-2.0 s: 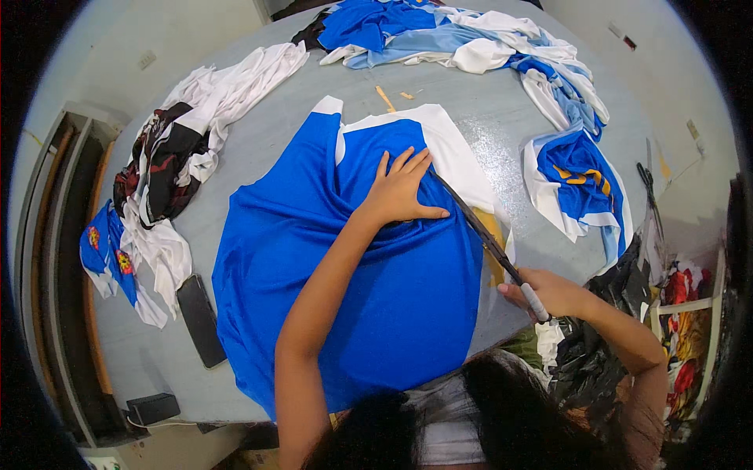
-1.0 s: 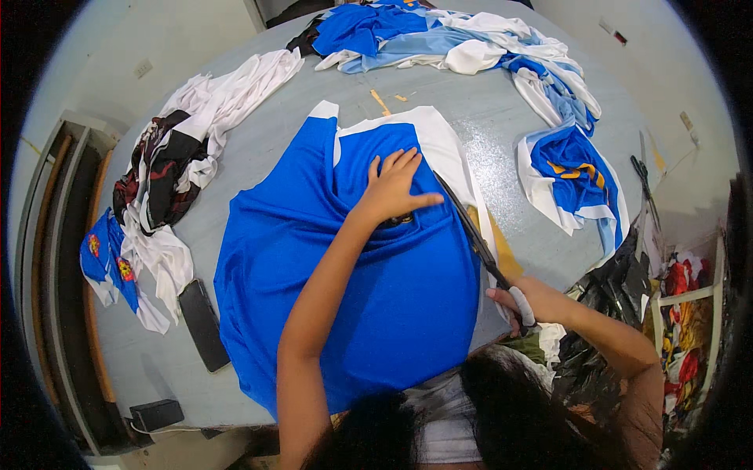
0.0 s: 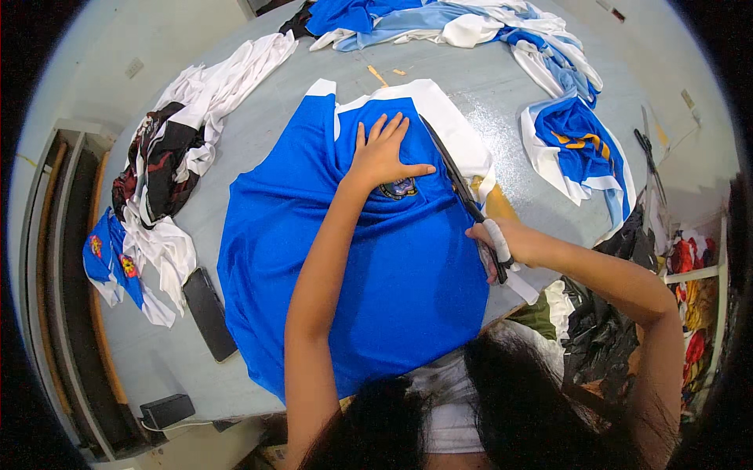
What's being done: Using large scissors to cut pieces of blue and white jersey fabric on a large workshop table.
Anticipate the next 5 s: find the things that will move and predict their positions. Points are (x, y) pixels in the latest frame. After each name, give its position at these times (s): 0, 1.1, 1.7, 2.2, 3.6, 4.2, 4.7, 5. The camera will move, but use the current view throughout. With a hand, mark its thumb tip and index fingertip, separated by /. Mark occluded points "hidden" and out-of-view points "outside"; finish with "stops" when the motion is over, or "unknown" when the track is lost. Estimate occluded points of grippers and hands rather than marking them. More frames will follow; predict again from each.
large black tailor's scissors: (469, 203) (451, 181) (445, 170) (445, 161) (568, 248) (517, 138) (528, 149) (528, 149)
blue jersey panel with round badge: hidden hidden hidden (345, 247) (362, 237) (333, 248) (344, 211) (329, 202)
right hand: (467, 231)/(467, 246) (444, 203)/(447, 219) (441, 190)/(448, 210) (437, 179)/(446, 196) (585, 292)/(598, 281) (510, 165)/(517, 145) (458, 220)/(465, 176) (466, 236)/(467, 185)

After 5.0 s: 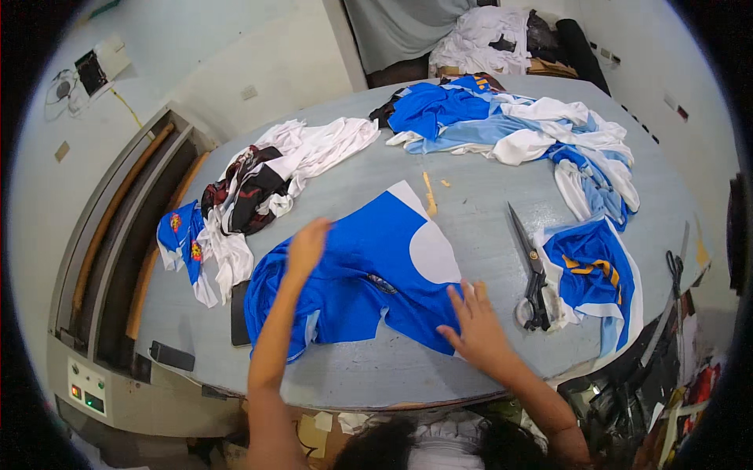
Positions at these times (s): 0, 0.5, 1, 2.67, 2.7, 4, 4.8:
large black tailor's scissors: (534, 270) (534, 270) (533, 273) (459, 390) (460, 390) (461, 384) (464, 377)
blue jersey panel with round badge: (353, 276) (358, 264) (356, 268) (348, 283) (348, 283) (345, 287) (343, 288)
left hand: (325, 228)/(331, 225) (400, 191)/(394, 176) (420, 350)/(418, 311) (437, 337)/(436, 290) stops
right hand: (440, 332)/(455, 293) (476, 331)/(480, 311) (530, 317)/(543, 304) (448, 439)/(460, 436) (447, 439)/(460, 436) (447, 429)/(462, 419) (450, 418)/(470, 427)

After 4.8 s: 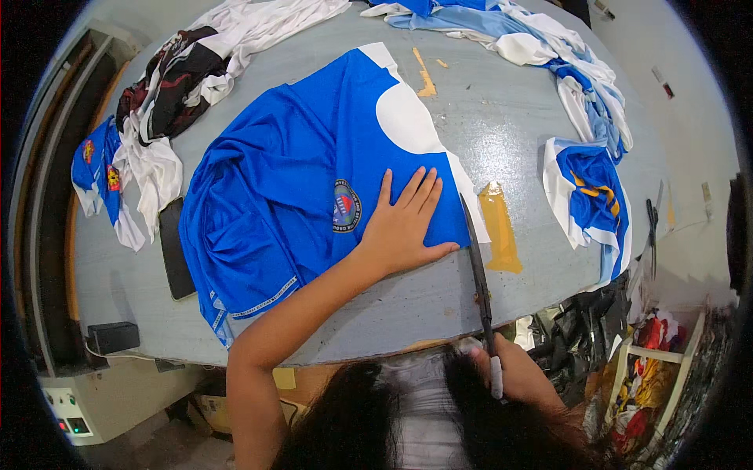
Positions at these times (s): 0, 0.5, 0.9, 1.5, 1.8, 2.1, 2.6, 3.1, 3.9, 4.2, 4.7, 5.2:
large black tailor's scissors: (482, 298) (485, 290) (485, 278) (485, 266) (482, 261) (481, 258) (481, 254) (536, 275) (535, 211) (528, 212) (541, 214) (541, 214)
blue jersey panel with round badge: (319, 184) (317, 185) (319, 185) (322, 185) (323, 184) (323, 184) (322, 182) (316, 179) (358, 208) (354, 225) (356, 201) (348, 135)
small white fabric strip: (469, 199) (469, 199) (469, 199) (469, 199) (469, 199) (469, 199) (469, 199) (496, 217) hidden hidden hidden hidden
right hand: (473, 350)/(486, 355) (473, 339)/(491, 343) (474, 327)/(495, 336) (474, 313)/(494, 323) (473, 301)/(490, 321) (470, 298)/(490, 311) (471, 292)/(484, 310) (540, 320)/(530, 330) (549, 249)/(562, 239) (529, 209)/(539, 174) (431, 282)/(423, 236) (435, 167)/(449, 127)

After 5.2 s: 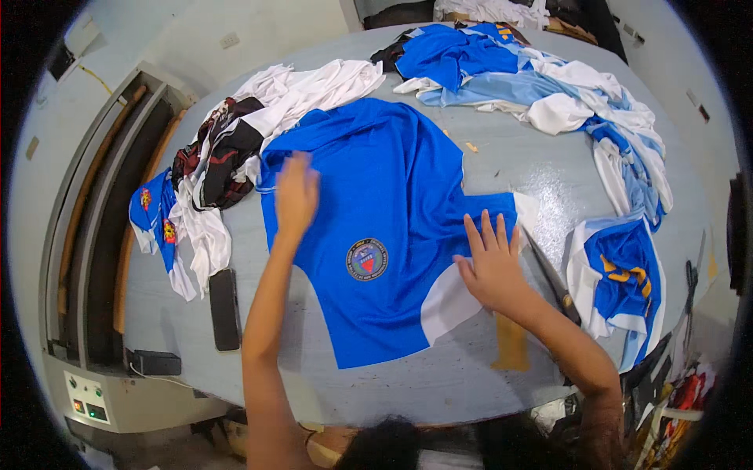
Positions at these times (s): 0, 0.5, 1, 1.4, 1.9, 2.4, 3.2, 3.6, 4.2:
large black tailor's scissors: (565, 298) (565, 298) (565, 298) (559, 301) (564, 315) (495, 404) (482, 388) stops
blue jersey panel with round badge: (376, 223) (350, 216) (342, 233) (339, 234) (334, 248) (341, 257) (328, 262) hidden hidden
left hand: (315, 180)/(306, 162) (338, 224)/(326, 207) (354, 143)/(350, 132) (423, 302)/(423, 259) (375, 354)/(374, 316) (400, 352)/(421, 307) (407, 360)/(421, 301) unknown
right hand: (456, 261)/(471, 218) (418, 278)/(414, 223) (427, 361)/(410, 327) (551, 364)/(552, 343) (578, 380)/(583, 365) (518, 463)/(523, 441) (489, 450)/(505, 428) (488, 446)/(503, 423) (488, 449)/(504, 432)

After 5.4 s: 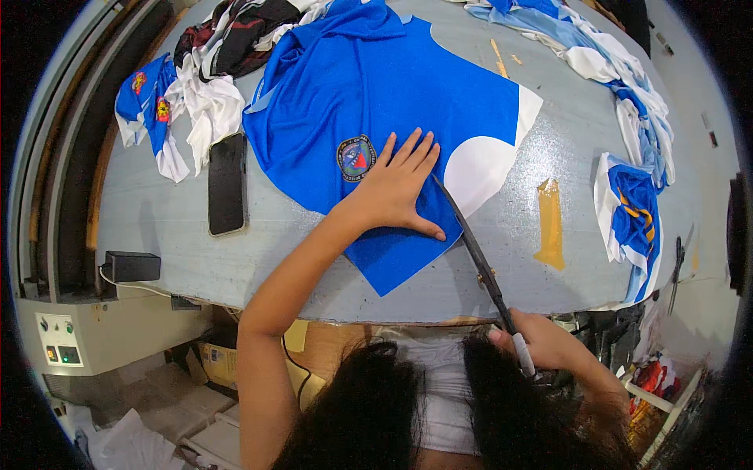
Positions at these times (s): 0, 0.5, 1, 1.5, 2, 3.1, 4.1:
large black tailor's scissors: (487, 278) (488, 276) (486, 279) (484, 280) (474, 280) (471, 263) (475, 261)
right hand: (491, 336)/(510, 329) (491, 330)/(504, 324) (484, 334)/(497, 326) (480, 336)/(493, 336) (475, 336)/(490, 330) (465, 311)/(480, 327) (468, 310)/(479, 325)

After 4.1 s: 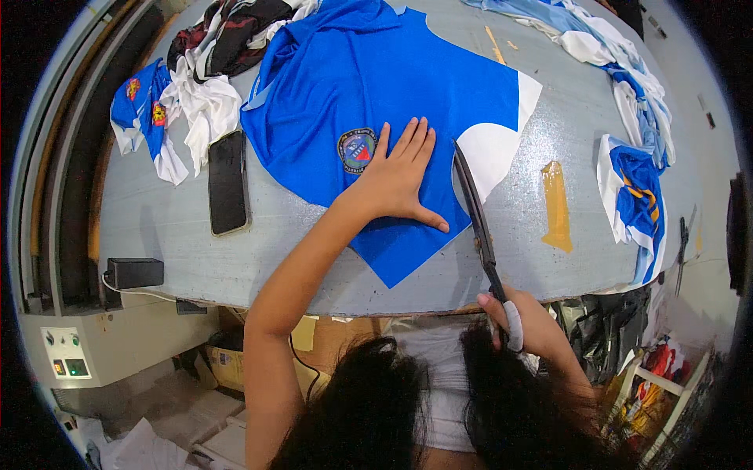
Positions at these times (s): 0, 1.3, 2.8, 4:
large black tailor's scissors: (485, 247) (563, 270) (553, 228) (552, 232)
right hand: (480, 296)/(492, 311) (574, 321)/(578, 317) (554, 278)/(560, 292) (554, 279)/(554, 292)

